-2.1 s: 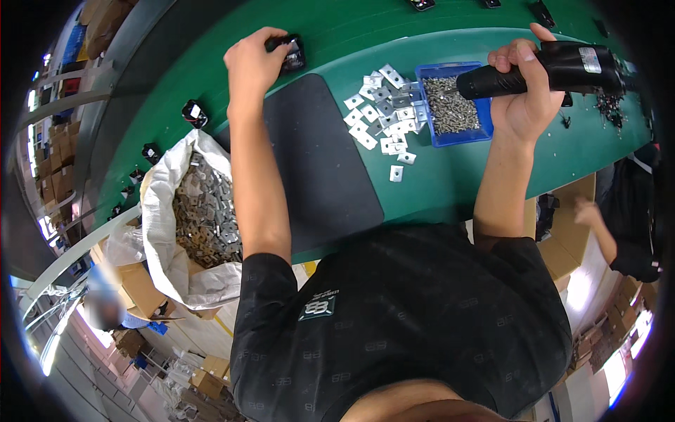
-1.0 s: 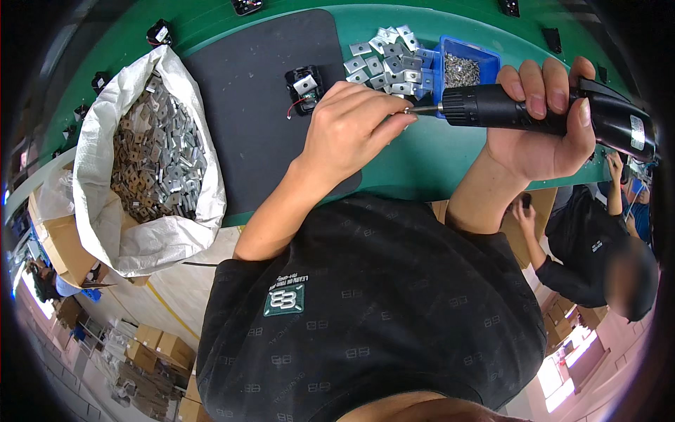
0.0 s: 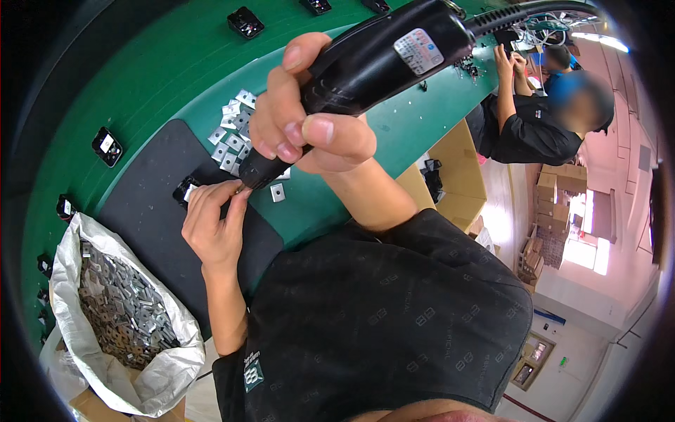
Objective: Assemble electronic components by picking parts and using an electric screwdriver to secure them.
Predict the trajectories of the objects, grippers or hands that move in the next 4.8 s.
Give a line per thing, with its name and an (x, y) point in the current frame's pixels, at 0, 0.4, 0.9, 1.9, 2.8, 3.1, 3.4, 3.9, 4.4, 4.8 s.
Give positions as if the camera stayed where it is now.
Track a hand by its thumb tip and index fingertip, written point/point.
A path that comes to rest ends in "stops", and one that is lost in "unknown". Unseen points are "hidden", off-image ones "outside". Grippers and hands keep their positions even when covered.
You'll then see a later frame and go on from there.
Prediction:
black electric screwdriver: (353, 79) (277, 117) (209, 142) (192, 168) (392, 56) (368, 44) (361, 44) (386, 56) (360, 42) (392, 51)
black plastic electronics housing: (189, 192) (189, 192) (200, 197) (193, 202) (152, 102) (139, 113) stops
small metal plate with hole: (191, 192) (191, 192) (196, 192) (190, 195) (152, 98) (138, 111) stops
small metal plate with hole: hidden hidden hidden hidden (218, 156) (218, 156) (218, 153) (220, 156) (209, 132) (201, 112)
left hand: (245, 191)/(236, 186) (228, 226)/(168, 184) (218, 208)/(183, 177) (217, 206)/(185, 176) (168, 115)/(136, 87) (187, 130)/(167, 110) (236, 172)/(225, 155) (235, 174)/(222, 159) (220, 178)/(207, 171) (220, 177)/(214, 178)
right hand: (316, 135)/(283, 46) (280, 135)/(242, 62) (203, 150)/(176, 103) (185, 189)/(174, 153) (373, 45)/(387, 17) (343, 36)/(358, 14) (338, 35)/(353, 12) (370, 42)/(384, 18) (325, 51)/(333, 24) (365, 66)/(369, 44)

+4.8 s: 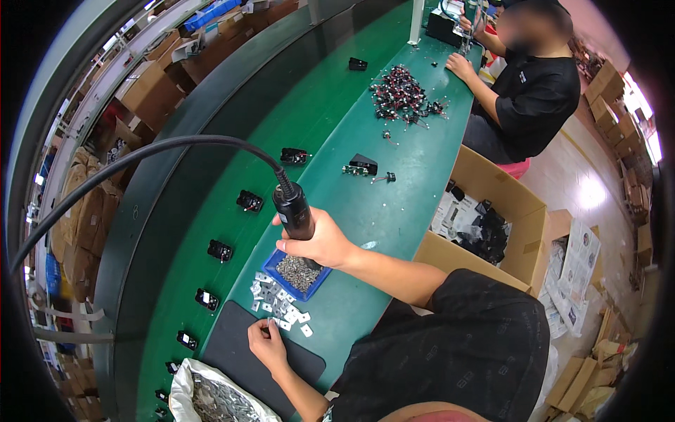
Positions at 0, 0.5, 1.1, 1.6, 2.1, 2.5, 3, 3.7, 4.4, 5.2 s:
black electric screwdriver: (295, 216) (306, 205) (310, 213) (310, 215) (291, 268) (284, 276) (278, 272) (280, 267) (284, 271) (283, 272)
black plastic electronics housing: (219, 250) (219, 250) (219, 252) (231, 295) (251, 338) stops
small metal plate with hole: (241, 290) (228, 277) (217, 254) (231, 287) (241, 313) (250, 335) stops
left hand: (271, 325)/(267, 327) (228, 284)/(224, 285) (220, 255)/(213, 254) (228, 295)/(220, 289) (267, 331)/(254, 323) (291, 321)/(288, 316) (288, 321)/(285, 315) (288, 318)/(285, 311) (291, 319)/(287, 312) (295, 320)/(291, 309)
right hand: (279, 248)/(277, 226) (287, 220)/(285, 194) (290, 229)/(291, 202) (293, 226)/(291, 199) (279, 268)/(264, 236) (262, 299)/(254, 268) (258, 295)/(251, 265) (259, 288)/(255, 260) (265, 292)/(257, 265) (266, 293)/(259, 267)

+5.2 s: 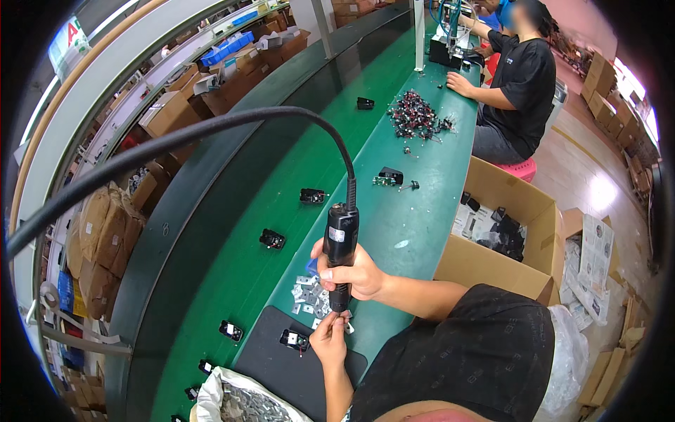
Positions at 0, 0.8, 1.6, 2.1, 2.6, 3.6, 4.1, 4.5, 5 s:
black electric screwdriver: (340, 256) (327, 285) (289, 315) (286, 315) (283, 325) (363, 225) (349, 220) (344, 226) (351, 219)
black plastic electronics housing: (294, 340) (294, 340) (297, 341) (298, 343) (295, 346) (280, 340) (247, 304) (235, 307) (235, 307)
small metal plate with hole: (293, 339) (293, 339) (292, 340) (292, 342) (290, 345) (278, 337) (244, 302) (234, 306) (234, 306)
left hand: (339, 320)/(335, 310) (340, 334)/(321, 324) (319, 343)/(279, 334) (318, 344)/(283, 333) (316, 344)/(284, 334) (301, 346)/(269, 337) (253, 305)/(226, 299) (255, 317)/(236, 310) (304, 314)/(296, 312)
right hand: (324, 276)/(315, 254) (325, 282)/(301, 263) (279, 313)/(263, 293) (276, 317)/(263, 295) (277, 328)/(268, 310) (355, 220)/(345, 192) (336, 224)/(328, 198) (330, 226)/(326, 201) (338, 220)/(334, 198)

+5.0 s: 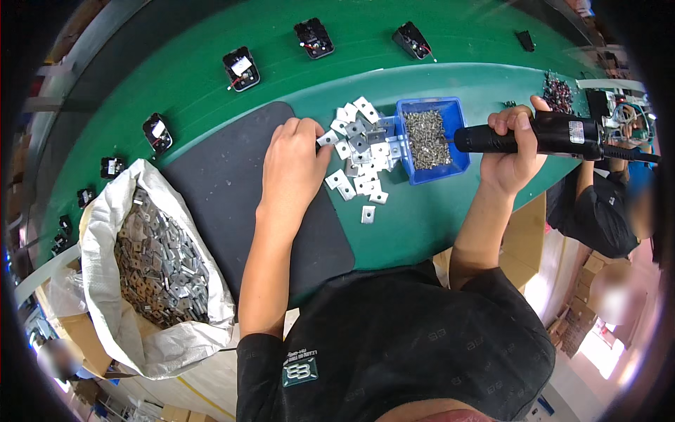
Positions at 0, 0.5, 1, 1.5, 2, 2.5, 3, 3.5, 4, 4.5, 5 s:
black electric screwdriver: (530, 136) (531, 121) (528, 104) (518, 116) (524, 121) (534, 146) (547, 153) (553, 161) (551, 169) (557, 175) (558, 172)
black plastic electronics housing: (313, 37) (313, 37) (313, 37) (289, 45) (287, 162) (333, 163) stops
small metal plate with hole: (327, 138) (274, 53) (276, 46) (277, 41) (286, 154) (332, 158) stops
left hand: (323, 149)/(316, 137) (268, 60)/(261, 57) (280, 41)/(270, 42) (269, 47)/(261, 37) (277, 156)/(267, 133) (408, 194)/(414, 157) (418, 179)/(414, 173) (403, 174)/(406, 164) (377, 197)/(382, 182) (369, 203)/(378, 187) (373, 220)/(378, 200)
right hand: (521, 119)/(533, 96) (519, 115)/(517, 82) (512, 123)/(508, 93) (501, 126)/(498, 97) (503, 118)/(506, 90) (513, 153)/(513, 112) (528, 157)/(530, 115) (531, 163)/(538, 120) (532, 191)/(532, 130) (535, 198)/(530, 134) (545, 212)/(529, 141)

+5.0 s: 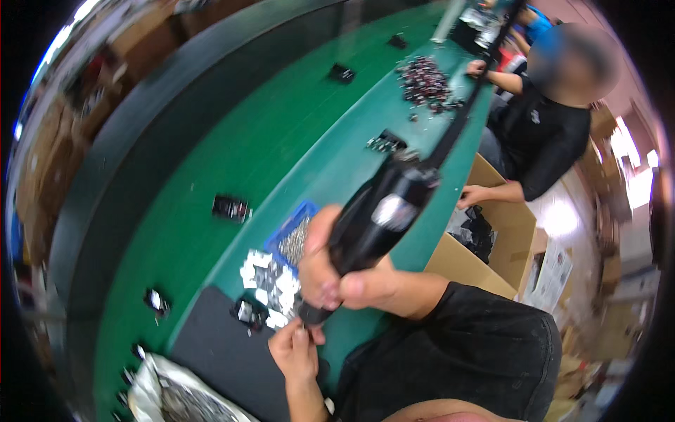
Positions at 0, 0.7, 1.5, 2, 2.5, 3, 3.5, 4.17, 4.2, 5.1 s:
black electric screwdriver: (364, 232) (283, 279) (238, 298) (235, 312) (356, 255) (380, 205) (341, 192) (366, 195) (366, 196) (378, 204)
black plastic electronics housing: (249, 313) (263, 298) (262, 301) (260, 301) (244, 302) (176, 282) stops
black plastic electronics housing: (231, 208) (231, 208) (231, 208) (231, 208) (231, 208) (231, 208) (231, 208) (231, 208) (231, 208) (223, 291)
small metal plate with hole: (246, 311) (251, 300) (243, 308) (236, 313) (218, 318) (178, 288) stops
small metal plate with hole: hidden hidden hidden hidden (250, 276) (250, 276) (255, 267) (209, 243) (206, 240) (224, 285)
left hand: (304, 332)/(306, 312) (277, 318)/(229, 292) (274, 317)/(233, 294) (273, 318)/(231, 294) (255, 316)/(215, 298) (207, 287)/(170, 274) (256, 279)/(248, 263) (208, 249)/(203, 249) (206, 247)/(201, 246) (214, 288)/(204, 277)
right hand: (355, 289)/(316, 235) (288, 276)/(265, 244) (233, 300)/(215, 264) (232, 322)/(225, 293) (357, 257)/(344, 199) (365, 203)/(362, 158) (315, 198)/(319, 162) (352, 192)/(347, 151) (353, 194)/(347, 152) (384, 196)/(368, 144)

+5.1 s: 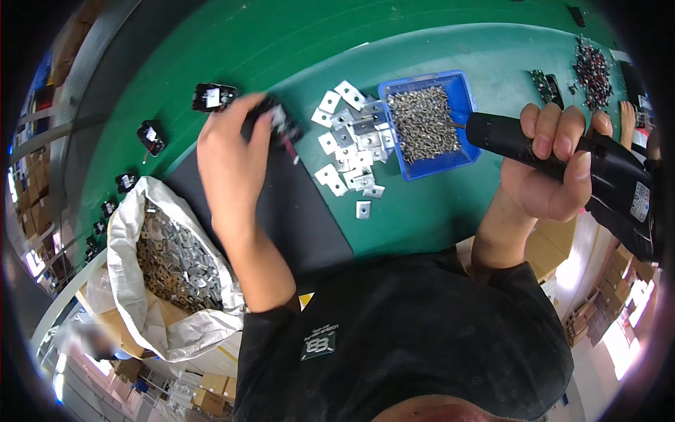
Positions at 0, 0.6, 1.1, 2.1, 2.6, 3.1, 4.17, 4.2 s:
black electric screwdriver: (564, 164) (555, 192) (570, 238) (506, 265) (288, 218) (308, 171) (259, 222) (259, 221)
black plastic electronics housing: (274, 124) (279, 167) (279, 167) (279, 167) (292, 151) (300, 157) stops
small metal plate with hole: (276, 116) (278, 162) (278, 162) (278, 162) (280, 162) (283, 162) (288, 167) (288, 167)
left hand: (262, 117)/(254, 98) (420, 167)/(415, 144) (435, 183)/(446, 161) (252, 191)/(251, 189) (305, 184)/(260, 138) (320, 177)/(277, 129) (324, 181)/(285, 137) (324, 181)/(285, 138)
right hand: (578, 165)/(601, 104) (604, 221)/(628, 157) (619, 307)/(645, 256) (539, 368)/(597, 323) (304, 272)/(245, 197) (302, 186)/(261, 80) (277, 253)/(238, 227) (280, 257)/(241, 234)

